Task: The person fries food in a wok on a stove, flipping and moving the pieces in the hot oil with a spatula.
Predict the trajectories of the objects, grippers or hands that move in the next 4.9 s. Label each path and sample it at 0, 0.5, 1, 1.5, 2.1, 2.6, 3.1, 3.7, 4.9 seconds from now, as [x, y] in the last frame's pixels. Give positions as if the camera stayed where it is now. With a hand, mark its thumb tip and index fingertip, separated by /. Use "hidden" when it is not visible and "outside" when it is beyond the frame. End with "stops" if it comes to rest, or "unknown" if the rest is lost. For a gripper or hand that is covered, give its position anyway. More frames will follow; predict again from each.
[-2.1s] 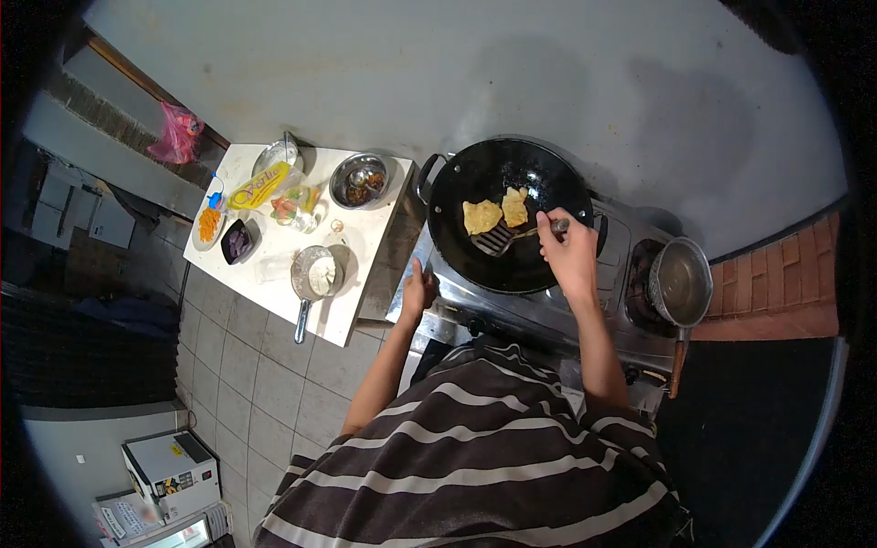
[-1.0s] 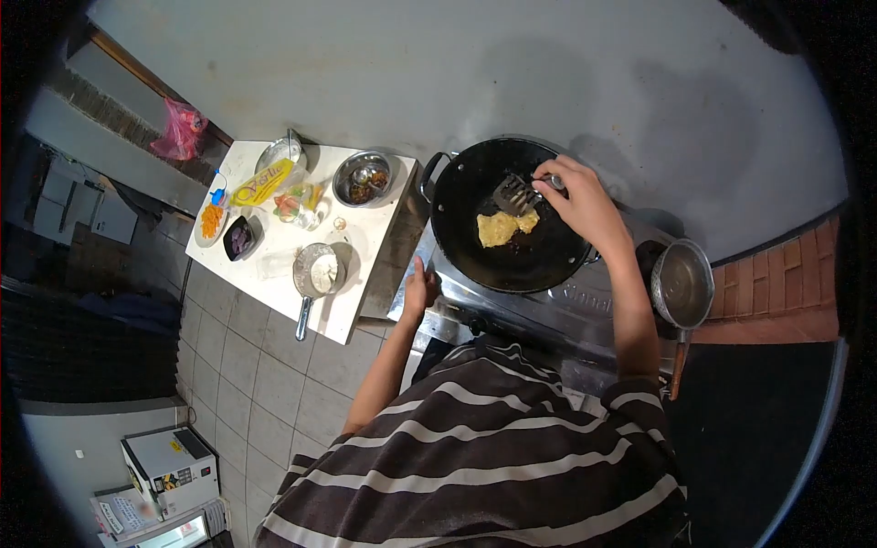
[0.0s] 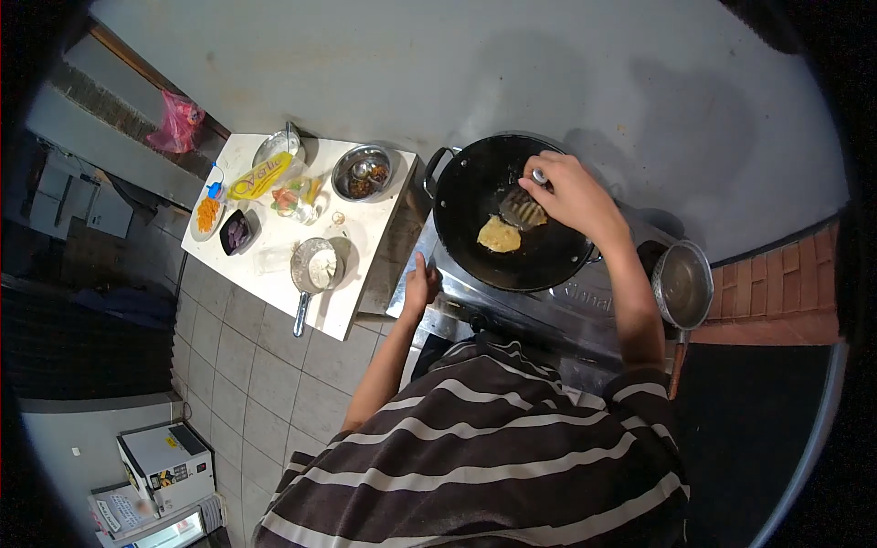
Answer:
slotted metal spatula: [528, 199] [542, 211] [552, 207] [572, 210] [565, 230] [534, 246] [515, 269] [495, 315] [573, 273]
right hand: [527, 182]/[535, 175] [577, 195]/[580, 202] [579, 204]/[583, 203] [608, 220]/[609, 216] [619, 258]/[603, 247] [592, 272]/[571, 262] [578, 289]/[555, 292] [538, 369]/[518, 380] [624, 307]/[606, 319]

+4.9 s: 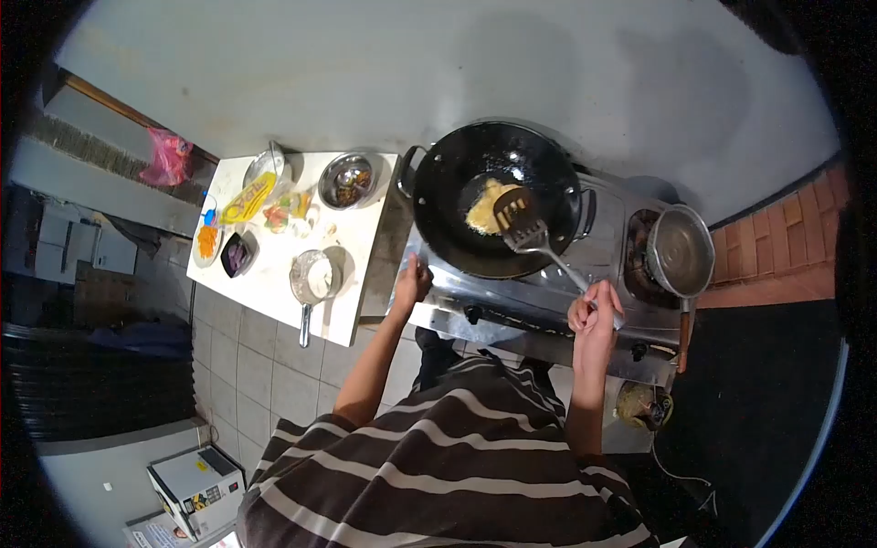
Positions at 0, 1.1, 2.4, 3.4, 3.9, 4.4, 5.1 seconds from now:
slotted metal spatula: [551, 253] [530, 232] [542, 222] [553, 192] [540, 191] [552, 181] [542, 201]
right hand: [610, 283]/[592, 297] [574, 253]/[571, 281] [540, 245]/[547, 259] [556, 195]/[560, 202] [544, 193]/[549, 199] [552, 177]/[559, 197] [546, 164]/[561, 177]

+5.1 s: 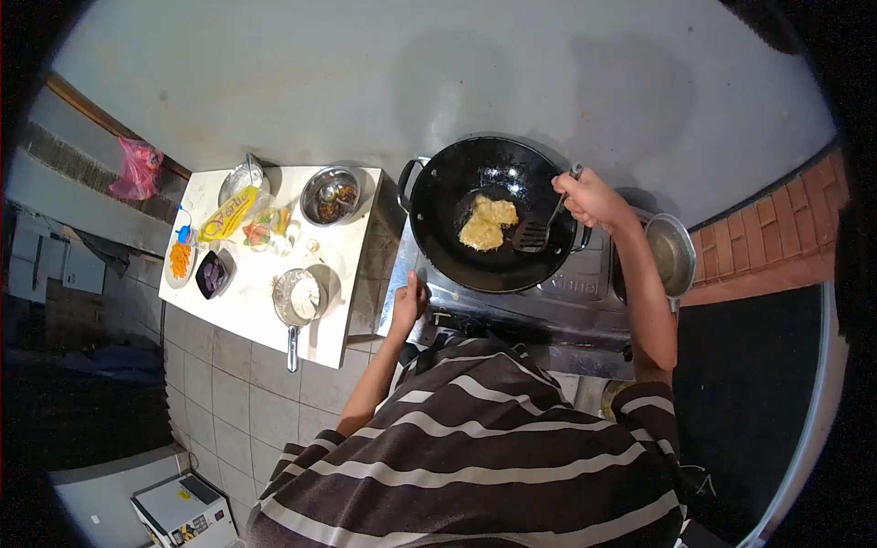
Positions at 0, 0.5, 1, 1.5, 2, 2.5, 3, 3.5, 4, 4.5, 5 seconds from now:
slotted metal spatula: [551, 216] [521, 227] [509, 225] [518, 226] [519, 239] [552, 249] [552, 221] [540, 227] [505, 257] [510, 230] [561, 231]
larger battered fritter: [481, 234] [476, 227] [459, 210] [465, 223] [477, 236] [489, 233] [489, 233] [489, 233] [484, 232] [492, 235] [492, 235]
smaller battered fritter: [496, 211] [496, 211] [480, 194] [484, 201] stops
right hand: [556, 181]/[570, 194] [551, 206]/[550, 217] [542, 215]/[530, 218] [546, 232]/[535, 225] [553, 277]/[543, 263] [576, 289]/[569, 271] [572, 245]/[569, 232] [562, 255]/[558, 243] [523, 288]/[519, 275] [528, 264]/[524, 250] [603, 238]/[593, 233]

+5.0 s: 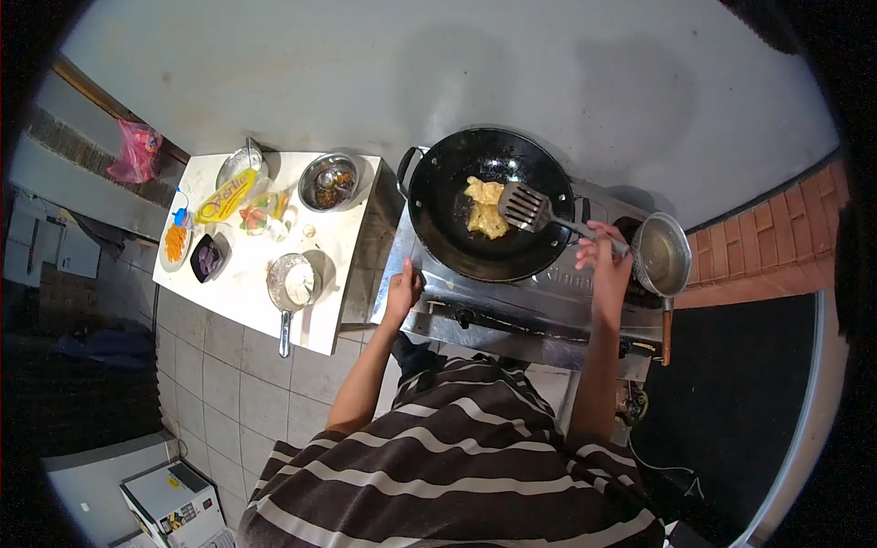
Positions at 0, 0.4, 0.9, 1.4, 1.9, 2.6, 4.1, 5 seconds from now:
slotted metal spatula: [559, 222] [568, 223] [532, 182] [539, 190] [530, 190] [514, 175] [538, 176] [535, 173]
right hand: [600, 230]/[591, 225] [602, 218]/[594, 223] [540, 173]/[546, 173] [546, 171]/[551, 172] [544, 167]/[550, 174] [523, 157]/[531, 162] [553, 164]/[557, 167] [558, 160]/[561, 165]

